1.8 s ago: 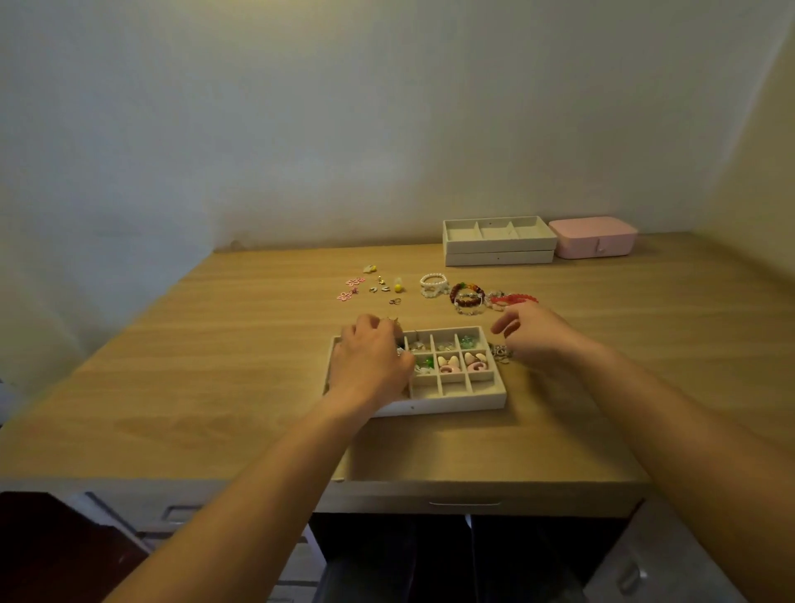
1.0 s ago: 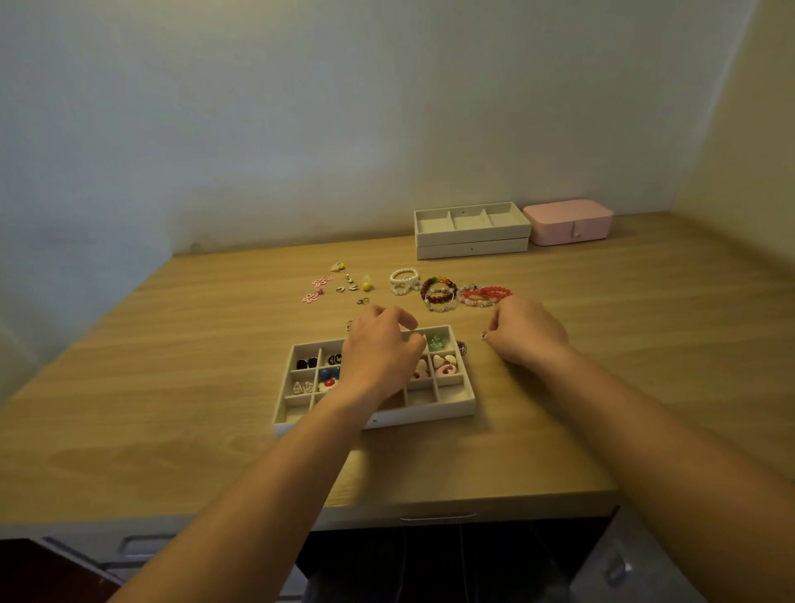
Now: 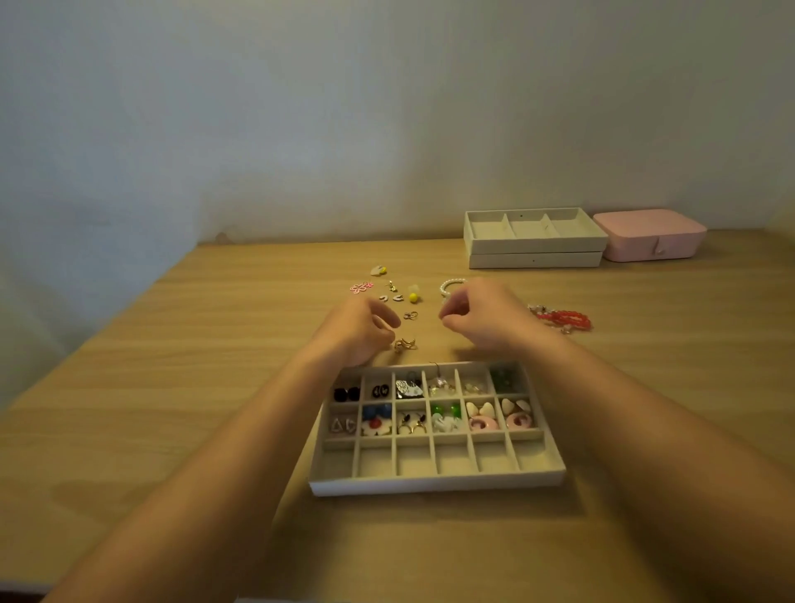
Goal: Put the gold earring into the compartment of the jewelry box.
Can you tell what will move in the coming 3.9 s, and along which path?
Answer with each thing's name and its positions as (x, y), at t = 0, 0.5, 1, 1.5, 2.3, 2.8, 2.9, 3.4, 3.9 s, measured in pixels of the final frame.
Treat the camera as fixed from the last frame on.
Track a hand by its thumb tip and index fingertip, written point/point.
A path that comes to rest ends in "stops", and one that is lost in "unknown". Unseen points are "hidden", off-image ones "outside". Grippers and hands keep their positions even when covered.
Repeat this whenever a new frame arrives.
gold crescent earring: (400, 344) (406, 344) (386, 315) (350, 344) (320, 380) (334, 403) (331, 418) (343, 458) (347, 459)
left hand: (394, 335)/(403, 327) (405, 341)/(405, 338) (384, 314)/(385, 307) (350, 340)/(350, 338) (323, 367)/(320, 363) (330, 399)/(328, 399) (325, 420)/(323, 416) (331, 437)/(325, 431) (320, 439)/(327, 434)
right hand: (442, 318)/(435, 316) (405, 340)/(404, 336) (389, 313)/(385, 303) (351, 349)/(355, 345) (318, 376)/(320, 373) (335, 401)/(333, 407) (342, 420)/(336, 425) (348, 453)/(339, 455) (355, 444)/(343, 454)

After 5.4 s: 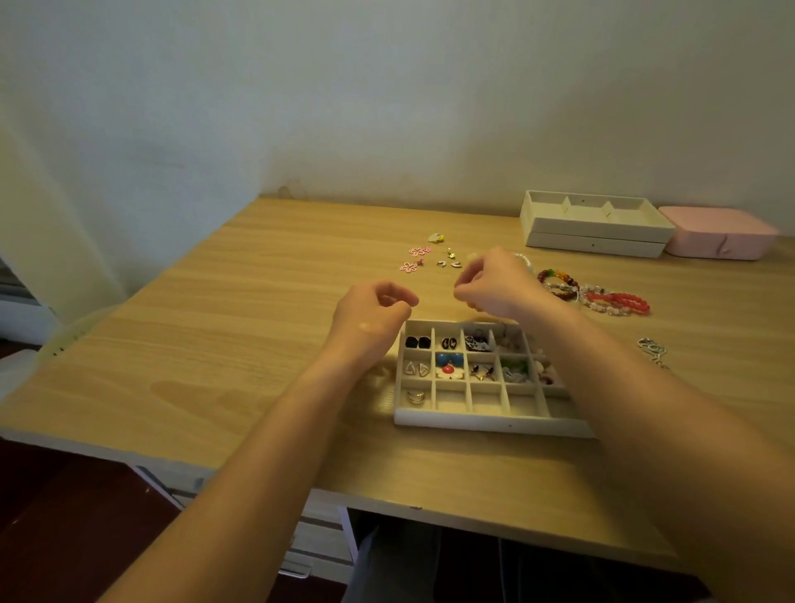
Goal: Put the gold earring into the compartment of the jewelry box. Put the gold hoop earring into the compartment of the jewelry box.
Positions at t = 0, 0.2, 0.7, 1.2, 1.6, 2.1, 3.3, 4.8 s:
gold crescent earring: (456, 293) (433, 295) (428, 314) (414, 371) (417, 387) (417, 396) (435, 397) (435, 397)
left hand: (405, 305)/(419, 300) (427, 300)/(431, 291) (430, 303)/(424, 293) (406, 367)/(414, 372) (414, 385)/(414, 384) (412, 399)/(415, 397) (395, 366)/(395, 360) (433, 243)/(454, 265)
right hand: (456, 294)/(454, 291) (436, 292)/(431, 286) (438, 322)/(429, 310) (418, 373)/(416, 375) (418, 391)/(414, 396) (424, 396)/(414, 402) (458, 360)/(443, 369) (462, 282)/(460, 281)

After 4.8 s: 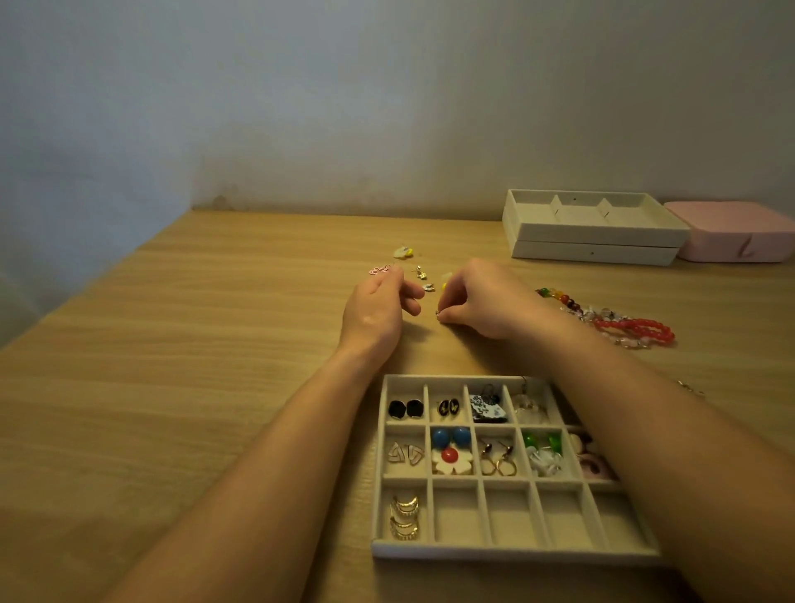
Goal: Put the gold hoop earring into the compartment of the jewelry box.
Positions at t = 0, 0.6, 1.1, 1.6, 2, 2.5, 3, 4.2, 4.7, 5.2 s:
small gold hoop earring with charm: (439, 313) (455, 274) (502, 278) (513, 313) (518, 304) (509, 311) (517, 317) (469, 415) (457, 484) (464, 532)
left hand: (395, 266)/(424, 293) (432, 269)/(440, 264) (498, 291)/(499, 271) (507, 325)/(511, 309) (512, 316)/(501, 292) (503, 312)/(507, 298) (520, 335)/(512, 309) (465, 402)/(459, 367) (444, 477)/(463, 449) (445, 513)/(490, 512)
right hand: (437, 312)/(434, 310) (457, 268)/(456, 279) (496, 271)/(490, 282) (515, 313)/(510, 301) (518, 307)/(515, 293) (518, 310)/(506, 302) (521, 326)/(514, 313) (475, 424)/(468, 416) (488, 386)/(477, 389) (477, 392)/(467, 397)

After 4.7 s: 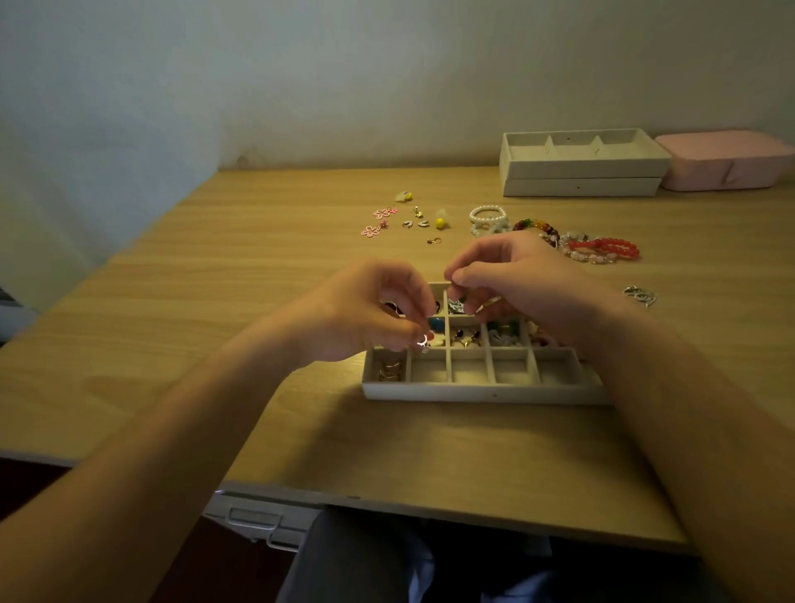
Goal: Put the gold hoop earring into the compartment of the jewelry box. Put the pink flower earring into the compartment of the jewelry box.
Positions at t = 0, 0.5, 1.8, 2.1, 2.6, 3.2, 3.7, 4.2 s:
small gold hoop earring with charm: (424, 341) (428, 372) (425, 366) (425, 371) (425, 373) (422, 370) stops
left hand: (417, 340)/(429, 318) (418, 367)/(447, 359) (399, 352)/(434, 350) (407, 354)/(431, 361) (406, 357)/(438, 367) (400, 361)/(431, 367) (371, 281)/(396, 287) (376, 227)/(391, 220)
right hand: (454, 277)/(446, 280) (446, 284)/(437, 286) (438, 288)/(432, 292) (438, 290)/(429, 294) (436, 296)/(424, 302) (440, 349)/(417, 373) (448, 280)/(428, 297) (447, 226)/(435, 223)

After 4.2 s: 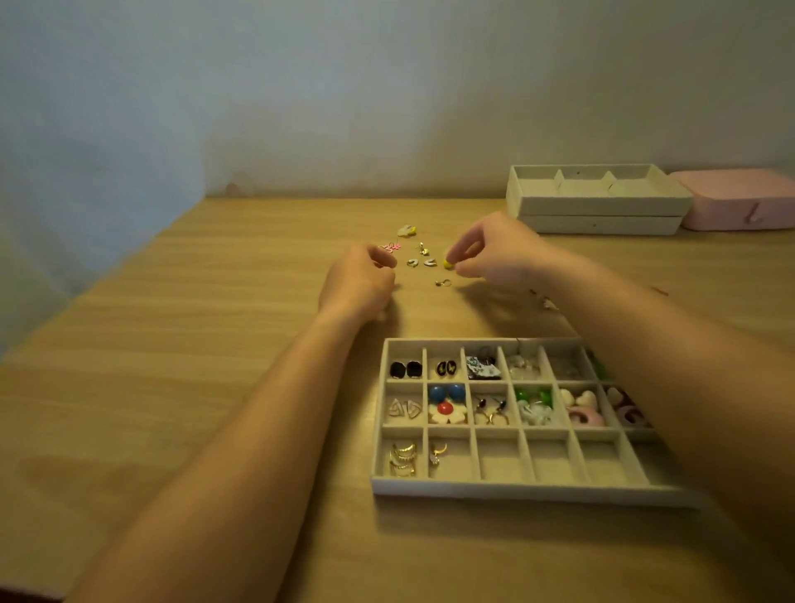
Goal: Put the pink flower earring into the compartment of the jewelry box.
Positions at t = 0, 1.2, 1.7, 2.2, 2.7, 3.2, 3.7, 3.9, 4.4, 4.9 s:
small gold hoop earring with charm: (442, 282) (485, 251) (489, 263) (478, 273) (486, 265) (484, 262) (454, 302) (443, 336) (446, 397) (467, 465)
left hand: (380, 269)/(396, 261) (487, 259)/(485, 241) (485, 272)/(484, 255) (477, 270)/(487, 256) (479, 269)/(485, 246) (476, 264)/(484, 246) (444, 300)/(451, 288) (438, 329)/(445, 312) (440, 385)/(445, 374) (458, 453)/(484, 459)
right hand: (459, 270)/(446, 266) (496, 244)/(488, 239) (500, 260)/(494, 254) (474, 290)/(483, 272) (495, 271)/(481, 263) (495, 281)/(480, 257) (469, 316)/(455, 301) (456, 346)/(436, 329) (471, 323)/(471, 333) (453, 335)/(452, 342)

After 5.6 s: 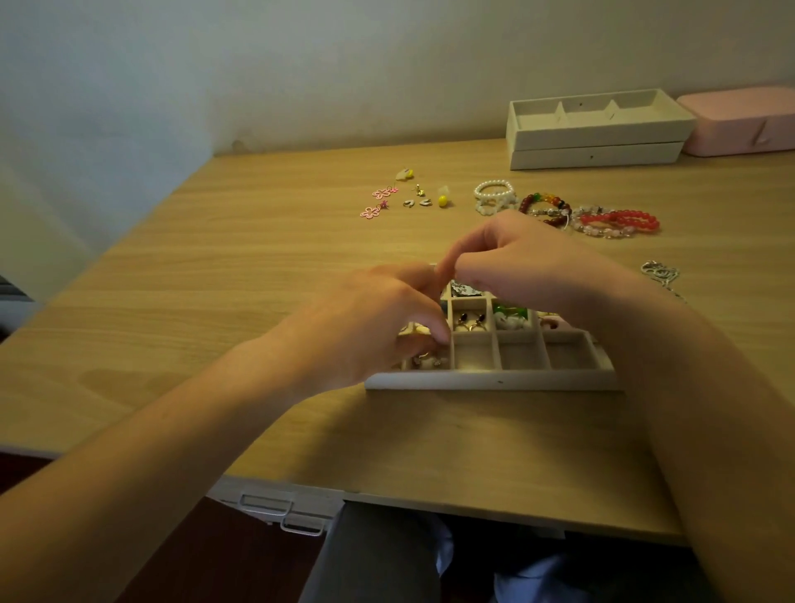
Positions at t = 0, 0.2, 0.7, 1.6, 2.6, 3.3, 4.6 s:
pink flower earring: hidden hidden hidden hidden (372, 210) (397, 190) (472, 298)
left hand: (427, 345)/(449, 340) (391, 333)/(421, 337) (387, 361)/(425, 346) (410, 368)/(432, 353) (364, 218)/(350, 197) (396, 192)/(390, 185) (463, 305)/(464, 294)
right hand: (450, 270)/(426, 287) (459, 303)/(430, 333) (446, 339)/(410, 355) (448, 340)/(441, 361) (464, 191)/(432, 195) (404, 185)/(384, 194) (484, 288)/(465, 251)

